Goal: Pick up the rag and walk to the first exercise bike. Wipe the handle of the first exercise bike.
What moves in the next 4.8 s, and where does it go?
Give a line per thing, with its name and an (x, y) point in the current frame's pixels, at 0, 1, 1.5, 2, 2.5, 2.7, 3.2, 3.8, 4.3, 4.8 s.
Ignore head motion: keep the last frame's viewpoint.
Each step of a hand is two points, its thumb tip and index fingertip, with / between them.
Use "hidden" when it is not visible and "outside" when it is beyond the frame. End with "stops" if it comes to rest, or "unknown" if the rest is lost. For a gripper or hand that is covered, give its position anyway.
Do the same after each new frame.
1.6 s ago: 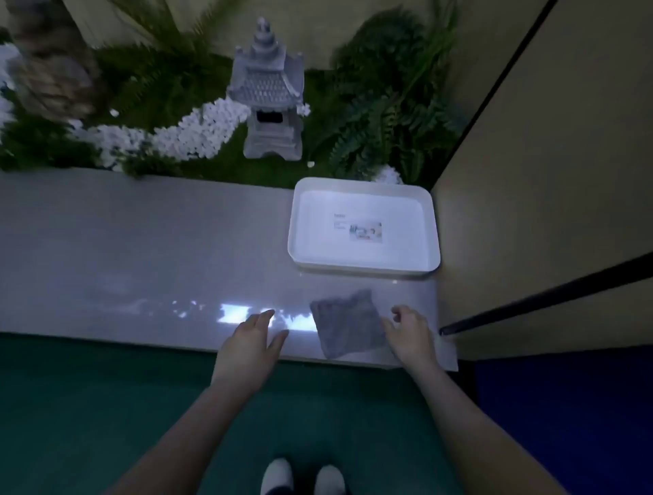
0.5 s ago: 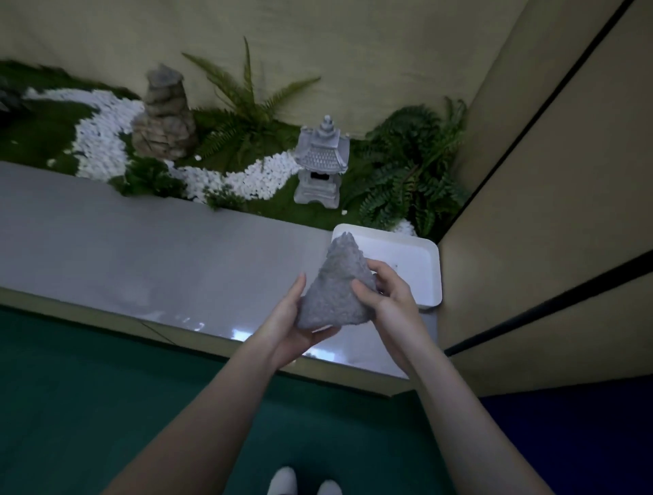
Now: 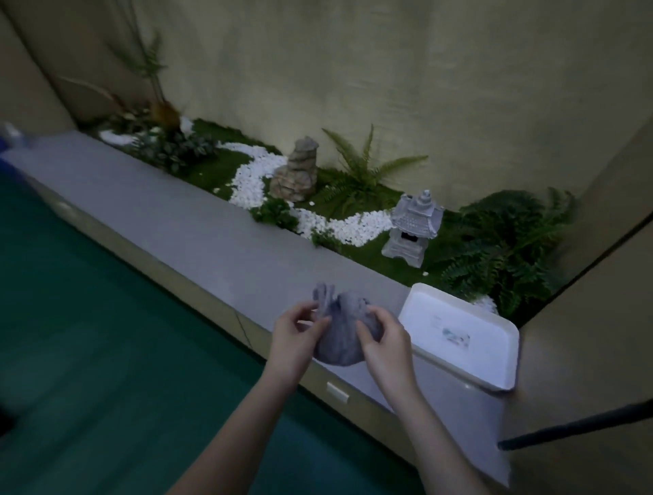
gray rag: (343, 327) outside hidden hidden hidden hidden hidden hidden hidden hidden
left hand: (327, 318)/(327, 306) outside unknown
right hand: (357, 321)/(357, 307) outside unknown

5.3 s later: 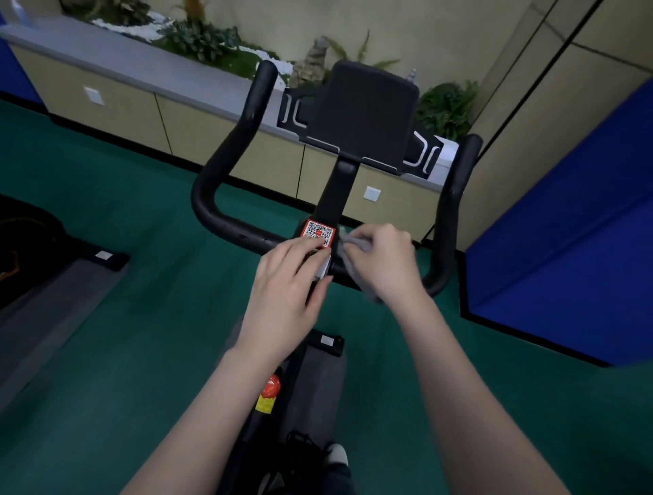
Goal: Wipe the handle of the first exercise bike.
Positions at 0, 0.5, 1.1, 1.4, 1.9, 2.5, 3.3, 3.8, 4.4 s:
gray rag: (354, 255) (361, 264) (389, 284) (396, 299) (335, 312) (351, 323) (396, 333) (439, 304) (414, 288)
left hand: (325, 277)/(322, 252) (320, 275)/(326, 252) (325, 273)/(329, 250) (328, 270)/(337, 250) (327, 271)/(337, 251) (369, 276)/(370, 257) (381, 286)/(374, 266) stops
right hand: (351, 240)/(346, 241) (353, 287)/(359, 265) (388, 290)/(396, 271) (392, 301)/(411, 284) (342, 297)/(360, 290) (351, 303)/(357, 293) (402, 319)/(401, 307) (435, 297)/(446, 288) (410, 291)/(412, 277)

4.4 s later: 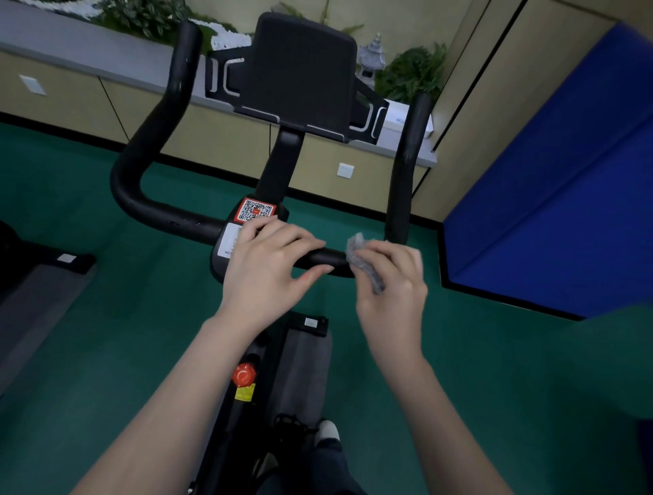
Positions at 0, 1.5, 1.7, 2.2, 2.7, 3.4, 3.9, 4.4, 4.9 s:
gray rag: (363, 261) (395, 251) (398, 257) (398, 274) (376, 289) (420, 245) (374, 233) (378, 213) (415, 235)
left hand: (329, 260)/(320, 242) (328, 259)/(319, 243) (327, 261)/(318, 243) (371, 261)/(357, 238) (373, 263)/(363, 250) (376, 263)/(364, 252) (375, 264)/(365, 254) (375, 264)/(362, 255) (395, 249)/(375, 231)
right hand: (360, 265)/(360, 250) (391, 255)/(396, 240) (395, 258)/(400, 242) (407, 268)/(411, 263) (382, 272)/(378, 260) (417, 241)/(418, 231) (368, 242)/(360, 244) (378, 212)/(370, 216) (416, 232)/(414, 219)

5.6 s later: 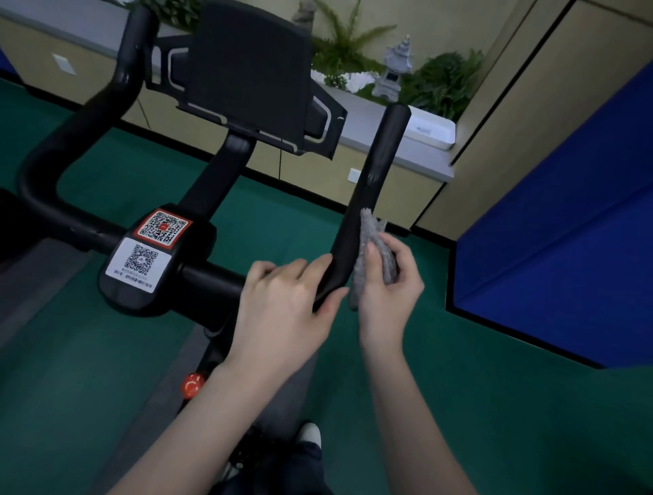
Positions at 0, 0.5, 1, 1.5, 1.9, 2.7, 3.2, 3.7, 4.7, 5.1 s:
gray rag: (371, 255) (367, 265) (352, 296) (360, 288) (380, 228) (350, 190) (332, 209) (335, 206) (385, 206) (399, 175)
left hand: (340, 286)/(324, 257) (353, 270)/(335, 246) (353, 268)/(338, 246) (360, 243)/(330, 225) (361, 241)/(347, 216) (365, 245)/(344, 238) (355, 251)/(335, 246) (353, 252)/(334, 250) (366, 215)/(357, 192) (368, 216)/(357, 192)
right hand: (372, 251)/(373, 240) (369, 254)/(368, 249) (350, 269)/(336, 262) (358, 256)/(353, 246) (372, 224)/(374, 209) (339, 198)/(337, 194) (327, 220)/(324, 218) (329, 216)/(330, 215) (382, 200)/(387, 191) (402, 163)/(409, 157)

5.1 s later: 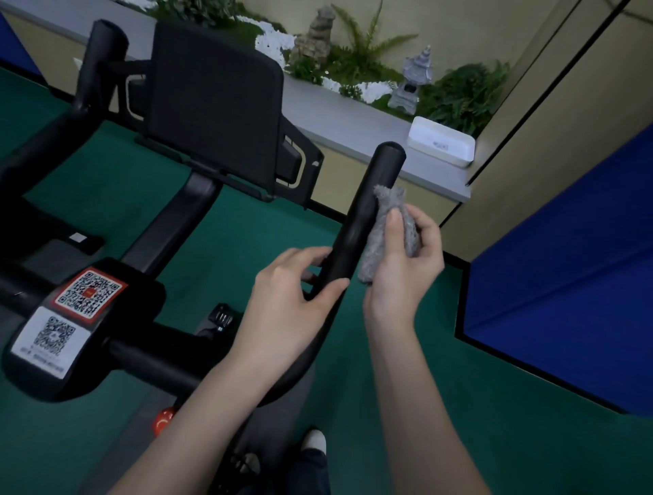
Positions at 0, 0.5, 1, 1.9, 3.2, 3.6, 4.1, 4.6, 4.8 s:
gray rag: (388, 230) (374, 251) (390, 221) (372, 192) (355, 159) (382, 140) (407, 145) (403, 192) (387, 233)
left hand: (345, 281)/(336, 248) (346, 281)/(338, 248) (347, 269)/(331, 237) (351, 262)/(334, 244) (376, 222)/(353, 193) (365, 224)/(357, 198) (364, 221)/(356, 193) (364, 228)/(357, 194) (358, 234)/(354, 199)
right hand: (392, 215)/(399, 210) (379, 230)/(378, 226) (390, 204)/(398, 197) (354, 202)/(358, 186) (347, 184)/(346, 178) (351, 137)/(350, 139) (412, 123)/(406, 121) (402, 164)/(388, 155) (388, 199)/(377, 190)

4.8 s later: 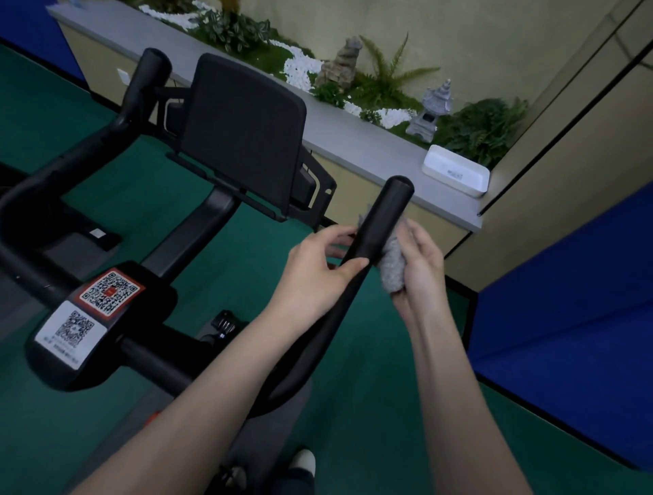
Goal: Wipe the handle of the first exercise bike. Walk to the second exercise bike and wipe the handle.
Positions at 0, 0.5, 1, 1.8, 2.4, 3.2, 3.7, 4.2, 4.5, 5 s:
gray rag: (391, 260) (403, 257) (389, 333) outside outside (620, 310) (579, 230) (525, 179) (471, 147) (407, 108)
left hand: (363, 259)/(362, 225) (360, 262)/(357, 230) (343, 288)/(343, 252) (474, 442)/(462, 388) (516, 485)/(492, 427) (507, 300)/(486, 271) (488, 243)/(463, 225) (459, 209)/(434, 199) (421, 175)/(399, 167) (363, 143)/(341, 140)
right hand: (394, 228)/(384, 218) (401, 243)/(402, 236) (387, 318)/(385, 308) outside outside (615, 305)/(619, 306) (573, 224)/(576, 225) (515, 176)/(524, 173) (465, 144)/(466, 143) (400, 104)/(402, 104)

